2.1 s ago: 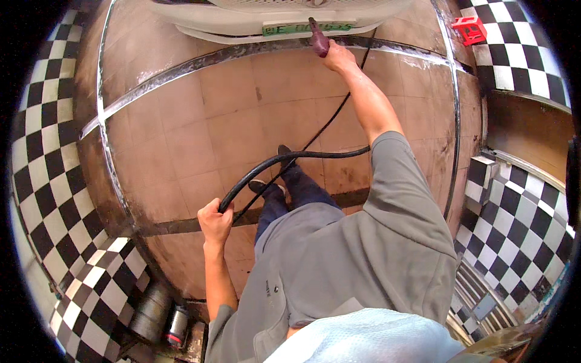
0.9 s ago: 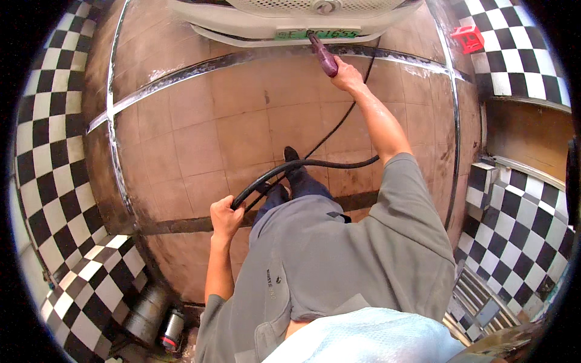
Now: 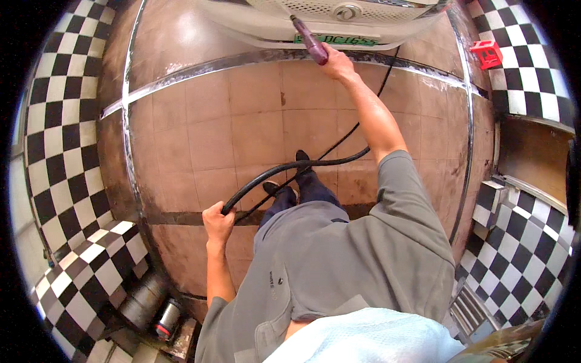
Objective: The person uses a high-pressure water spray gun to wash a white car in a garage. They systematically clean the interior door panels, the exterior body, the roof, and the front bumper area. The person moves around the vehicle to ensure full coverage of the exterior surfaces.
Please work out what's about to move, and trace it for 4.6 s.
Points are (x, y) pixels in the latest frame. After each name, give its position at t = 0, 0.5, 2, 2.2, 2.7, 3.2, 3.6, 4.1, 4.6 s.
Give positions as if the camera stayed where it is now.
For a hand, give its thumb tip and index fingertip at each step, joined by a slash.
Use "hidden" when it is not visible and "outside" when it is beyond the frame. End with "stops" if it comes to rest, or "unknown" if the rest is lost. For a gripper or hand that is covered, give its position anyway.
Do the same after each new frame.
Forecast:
purple high-pressure spray gun: (315, 48) (382, 71) (297, 169) (369, 161) (375, 146) (375, 96) (303, 73) (326, 52) (297, 37)
black pressure hose: (289, 166) (307, 170) (268, 234) (276, 237) (277, 224) (280, 206) (225, 197) (188, 154) (170, 131)
left hand: (231, 206)/(222, 215) (239, 195)/(226, 204) (218, 239)/(209, 242) (219, 238)/(210, 239) (207, 217)/(199, 218) (199, 205)/(192, 204) (155, 185)/(150, 187) (108, 170)/(106, 179) (74, 153)/(79, 162)
right hand: (323, 63)/(323, 45) (378, 80)/(385, 67) (303, 185)/(299, 163) (357, 176)/(365, 165) (368, 161)/(374, 156) (365, 115)/(374, 93) (294, 90)/(306, 86) (315, 52)/(318, 58) (290, 38)/(290, 41)

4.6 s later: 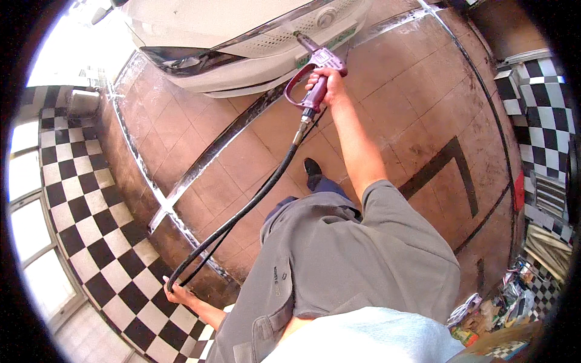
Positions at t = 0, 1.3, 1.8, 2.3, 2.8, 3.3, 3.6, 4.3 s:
purple high-pressure spray gun: (322, 65) (328, 54) (337, 50) (353, 43) (351, 92) (375, 119) (313, 158) (310, 137)
black pressure hose: (250, 206) (219, 182) (212, 175) (217, 171) (270, 199) (280, 216) (262, 246) (232, 233)
left hand: (165, 278)/(175, 283) (147, 254)/(154, 260) (145, 246)/(146, 249) (150, 241)/(153, 246) (187, 227)/(186, 236) (210, 236)/(205, 245) (205, 252)/(200, 260) (185, 247)/(181, 253)
right hand: (318, 70)/(319, 72) (316, 55)/(318, 57) (323, 51)/(324, 53) (340, 42)/(340, 45) (342, 100)/(344, 102) (361, 130)/(363, 134) (311, 170)/(314, 169) (299, 150)/(304, 145)

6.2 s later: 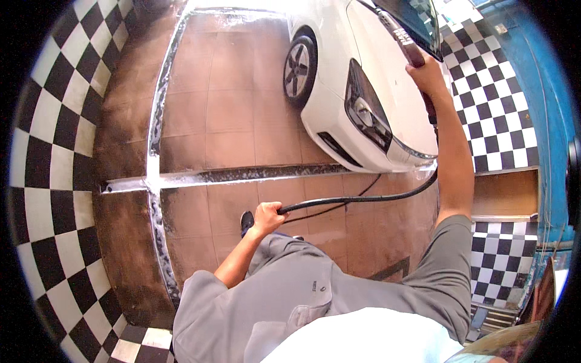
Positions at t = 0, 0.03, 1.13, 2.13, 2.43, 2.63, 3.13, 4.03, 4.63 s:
purple high-pressure spray gun: (410, 53) (409, 50) (445, 238) (417, 259) (412, 255) (413, 255) (406, 250) (452, 229) (451, 241)
black pressure hose: (368, 199) (367, 197) (350, 268) (370, 273) (380, 273) (385, 271) (401, 280) (393, 263) (405, 253)
left hand: (288, 213)/(279, 214) (287, 213)/(279, 213) (298, 230)/(292, 228) (359, 242)/(356, 239) (373, 253)/(370, 249) (379, 247)/(377, 243) (400, 273)/(394, 269) (367, 266)/(365, 264) (386, 268)/(383, 269)
right hand: (408, 66)/(410, 54) (407, 62)/(408, 49) (437, 241)/(436, 243) (411, 265)/(411, 264) (410, 262)/(413, 254) (408, 259)/(406, 260) (404, 260)/(406, 251) (451, 237)/(455, 228) (452, 245)/(452, 236)

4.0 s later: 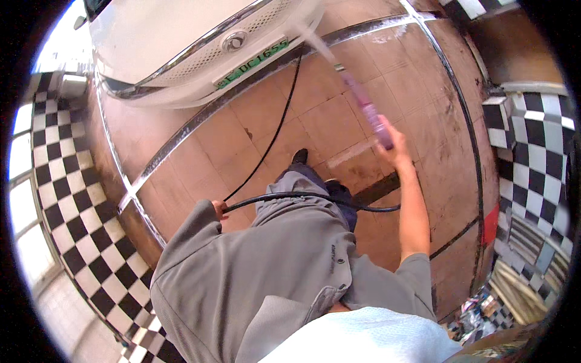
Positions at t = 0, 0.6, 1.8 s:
purple high-pressure spray gun: (374, 120) (383, 151) (484, 70)
black pressure hose: (313, 195) (352, 172) (428, 128)
left hand: (226, 215)/(222, 212) (265, 213)/(260, 214) (360, 167)/(360, 173)
right hand: (379, 142)/(381, 115) (401, 158)/(384, 137) (495, 80)/(487, 63)

